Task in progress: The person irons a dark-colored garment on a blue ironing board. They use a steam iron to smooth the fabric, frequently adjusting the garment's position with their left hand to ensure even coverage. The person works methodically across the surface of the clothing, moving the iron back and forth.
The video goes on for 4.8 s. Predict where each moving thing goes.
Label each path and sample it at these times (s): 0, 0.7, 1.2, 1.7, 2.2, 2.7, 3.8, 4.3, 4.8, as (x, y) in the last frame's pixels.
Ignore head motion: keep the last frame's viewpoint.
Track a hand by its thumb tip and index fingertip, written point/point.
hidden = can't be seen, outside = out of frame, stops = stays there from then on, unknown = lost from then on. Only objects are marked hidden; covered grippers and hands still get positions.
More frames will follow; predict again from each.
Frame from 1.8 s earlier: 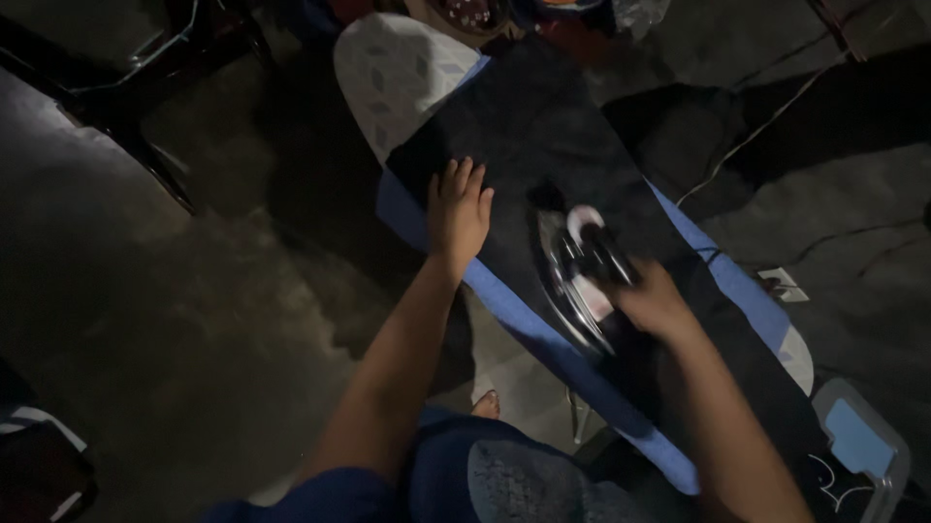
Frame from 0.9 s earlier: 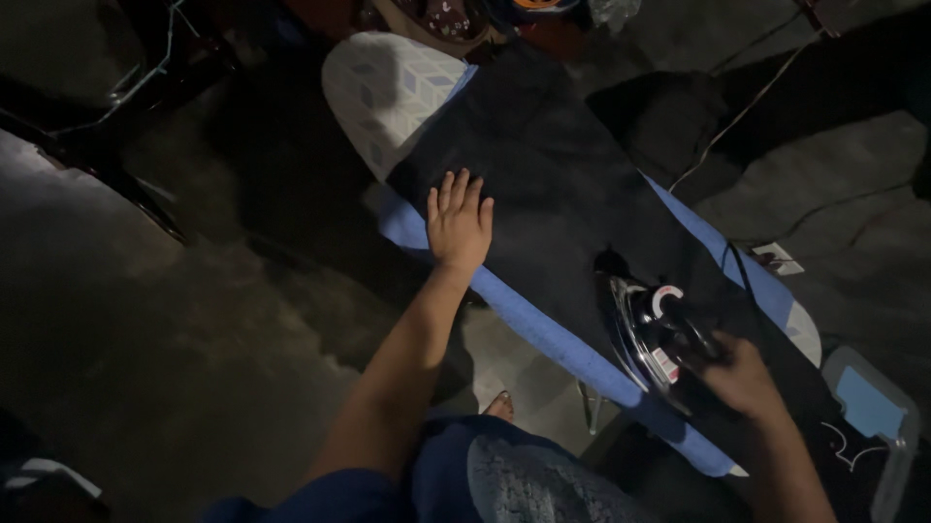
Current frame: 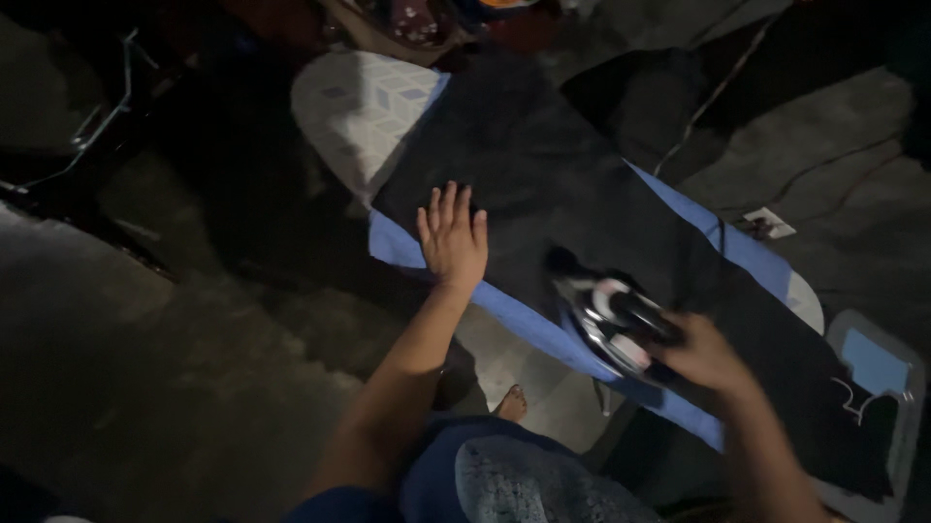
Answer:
black and chrome iron: (617, 324) (644, 317) (685, 365) (625, 328) (645, 252) (693, 378) (732, 266) (810, 242) (702, 278)
dark garment with white drawstring: (611, 254) (611, 254) (611, 254) (611, 254) (611, 254) (611, 254) (682, 319) (730, 323) (709, 310)
left hand: (482, 213)/(465, 187) (570, 241)/(564, 210) (554, 224)/(556, 205) (553, 232)/(553, 212) (585, 273)/(583, 248) (602, 276)/(597, 250) (635, 374)/(654, 326) (717, 375)/(736, 352) (604, 273)/(607, 261)
right hand: (647, 347)/(642, 336) (660, 329)/(668, 328) (706, 382)/(704, 360) (643, 331)/(636, 305) (663, 233)/(674, 229) (712, 383)/(713, 388) (740, 251)/(733, 246) (821, 229)/(814, 229) (714, 274)/(713, 270)

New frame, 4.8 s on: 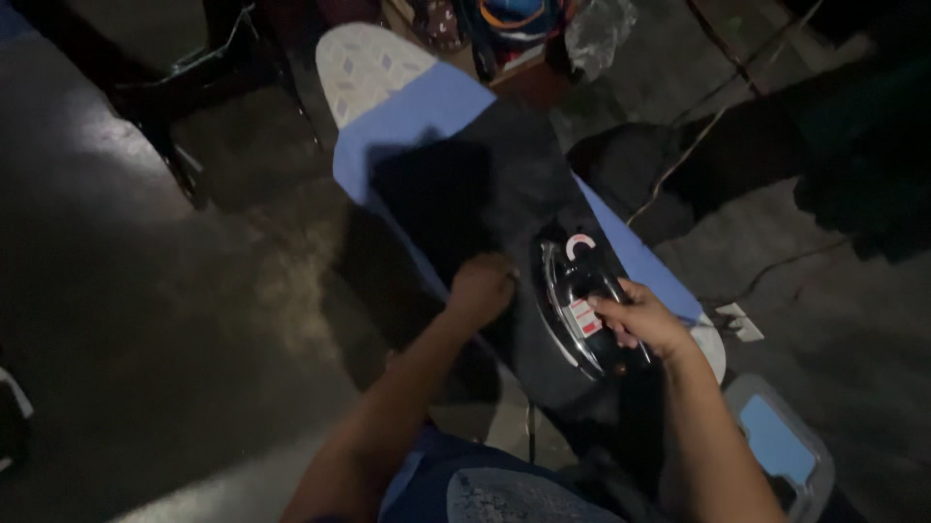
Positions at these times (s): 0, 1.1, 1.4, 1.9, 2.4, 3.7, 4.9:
black and chrome iron: (582, 305) (546, 259) (613, 292) (584, 274) (589, 260) (538, 250) (511, 227)
dark garment with white drawstring: (553, 312) (542, 279) (546, 276) (553, 281) (528, 256) (505, 274) (467, 260)
left hand: (505, 283)/(511, 274) (533, 127)/(526, 147) (516, 141)/(490, 141) (488, 176)/(472, 173) (471, 236)/(477, 230) (436, 206)/(430, 212) (432, 214)/(432, 222)
right hand: (591, 303)/(594, 301) (573, 274)/(572, 261) (638, 304)/(631, 291) (613, 288)/(602, 276) (614, 267)/(608, 260) (560, 251)/(555, 244) (532, 231)/(534, 218)

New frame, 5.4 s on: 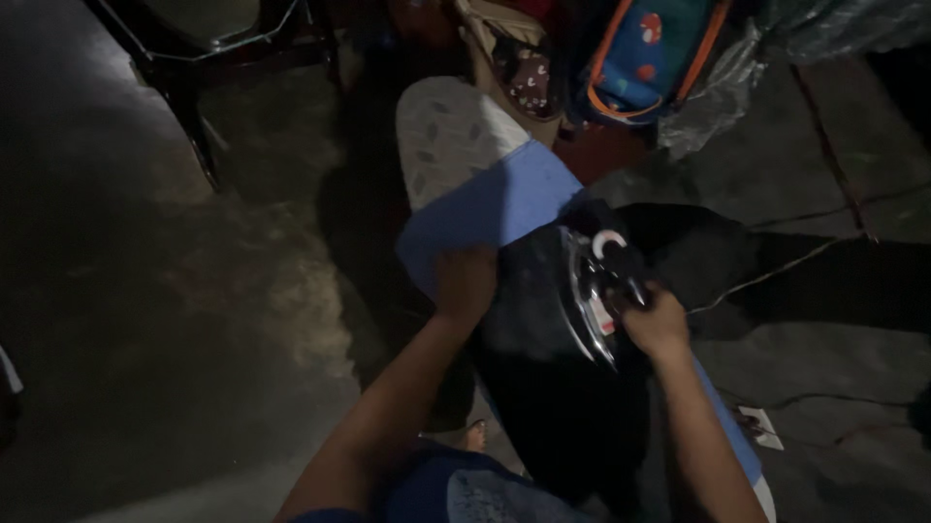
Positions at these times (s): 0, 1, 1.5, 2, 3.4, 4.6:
black and chrome iron: (601, 293) (662, 370) (642, 357) (632, 343) (609, 276) (639, 288)
dark garment with white drawstring: (582, 378) (586, 388) (581, 386) (591, 393) (606, 381) (608, 385)
left hand: (487, 258)/(488, 268) (583, 234)/(557, 201) (536, 250)/(511, 223) (531, 246)/(509, 236) (541, 234)/(532, 235) (534, 232)/(526, 231)
right hand: (610, 295)/(624, 291) (671, 377)/(673, 379) (659, 364)/(662, 365) (652, 352)/(650, 346) (625, 277)/(633, 266) (656, 292)/(677, 287)

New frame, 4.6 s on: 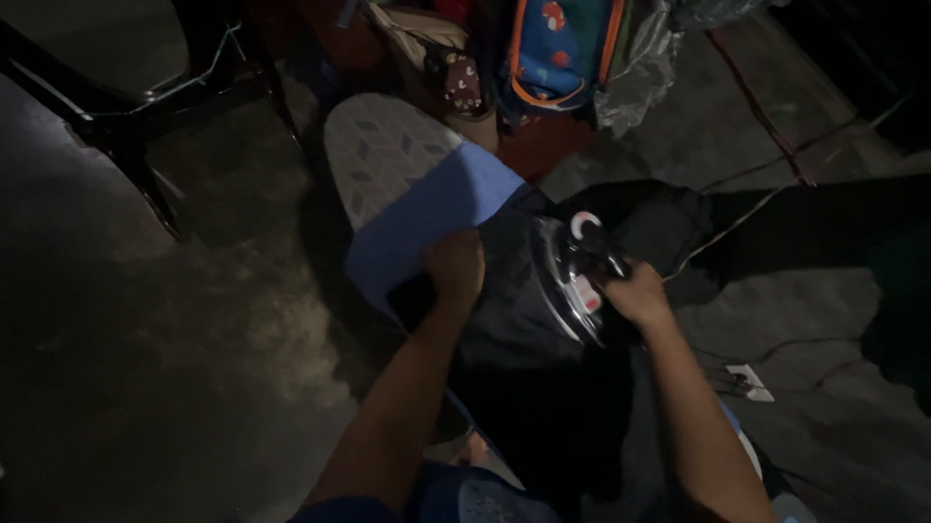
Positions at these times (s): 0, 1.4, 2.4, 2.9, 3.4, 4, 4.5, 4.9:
black and chrome iron: (580, 276) (638, 349) (560, 240) (646, 250) (581, 258) (549, 257) (567, 280) (590, 307)
dark garment with white drawstring: (567, 375) (557, 377) (553, 354) (565, 349) (566, 358) (561, 367) stops
left hand: (472, 238)/(465, 239) (540, 180)/(521, 201) (482, 211)/(476, 208) (489, 207)/(480, 210) (479, 214)/(475, 212) (452, 225)/(445, 221) (455, 231)/(450, 225) (455, 226)/(454, 227)
right hand: (595, 277)/(616, 269) (657, 341)/(663, 347) (585, 238)/(594, 234) (662, 253)/(672, 248) (599, 251)/(607, 251) (569, 251)/(569, 243) (587, 277)/(588, 269) (612, 318)/(603, 305)

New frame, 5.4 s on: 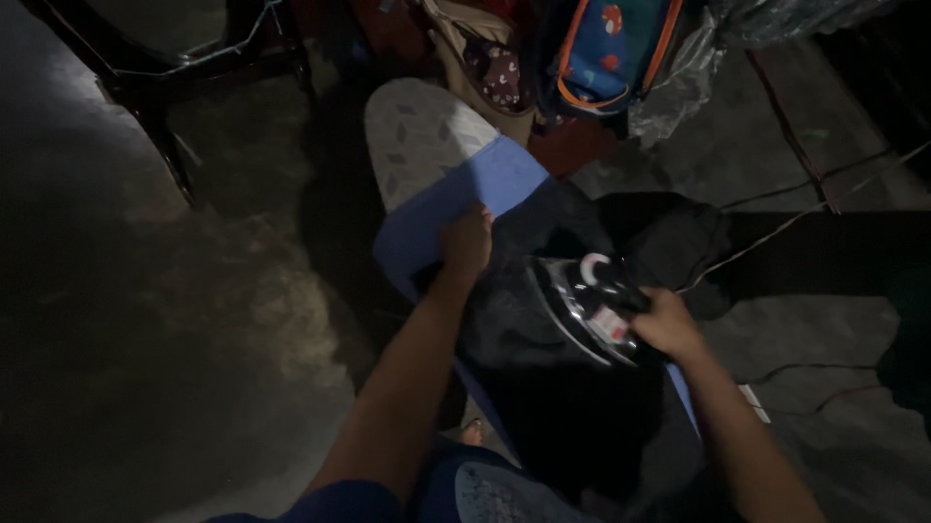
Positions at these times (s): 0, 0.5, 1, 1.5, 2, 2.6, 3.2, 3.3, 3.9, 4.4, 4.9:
black and chrome iron: (595, 307) (558, 253) (581, 264) (642, 360) (551, 362) (523, 287) (511, 266) (522, 273) (506, 348) (518, 324) (473, 228)
dark garment with white drawstring: (575, 378) (561, 358) (562, 360) (544, 355) (582, 343) (553, 312) (548, 320) (548, 325) (550, 320) (556, 315) (558, 315)
left hand: (490, 214)/(483, 214) (483, 207)/(479, 206) (488, 214)/(479, 223) (523, 196)/(513, 189) (493, 207)/(477, 191) (460, 186)/(445, 182) (450, 241)/(448, 240) (452, 234)/(450, 212) (432, 234)/(428, 215) (429, 232)/(423, 222) (419, 230)/(413, 214)
right hand: (620, 313)/(621, 310) (574, 256)/(590, 247) (607, 263)/(623, 268) (658, 366)/(663, 358) (567, 372)/(583, 372) (538, 294)/(557, 288) (533, 275)/(551, 280) (537, 280)/(545, 287) (515, 359)/(521, 360) (536, 341)/(538, 340) (482, 212)/(497, 219)

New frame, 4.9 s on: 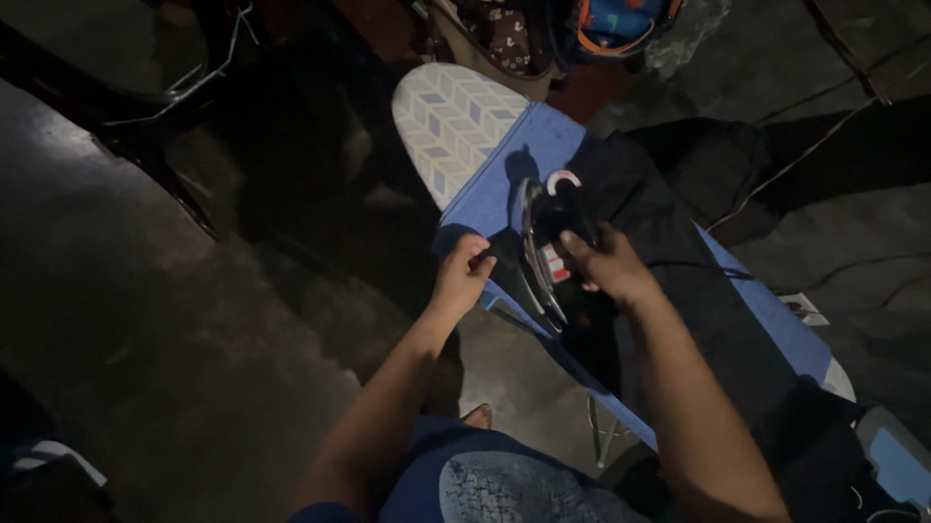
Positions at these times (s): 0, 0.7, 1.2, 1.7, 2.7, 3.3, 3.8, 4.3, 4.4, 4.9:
black and chrome iron: (554, 250) (562, 272) (581, 315) (548, 252) (602, 302) (682, 346) (697, 315) (672, 267) stops
dark garment with white drawstring: (662, 320) (658, 316) (659, 318) (644, 316) (633, 329) (612, 335) (619, 344) (633, 350) stops
left hand: (493, 259)/(484, 244) (486, 255)/(483, 250) (482, 251)/(478, 242) (468, 239)/(468, 229) (525, 200)/(511, 206) (553, 173)/(539, 176) (544, 178)/(525, 185) (593, 166)/(570, 161) (588, 164)/(566, 163) (592, 167)/(571, 173)
right hand: (564, 234)/(575, 233) (589, 280)/(588, 270) (594, 322)/(596, 317) (558, 251)/(579, 243) (630, 318)/(624, 301) (711, 368)/(706, 353) (728, 328)/(719, 318) (692, 270)/(691, 265) (695, 273)/(695, 269) (693, 265)/(692, 262)

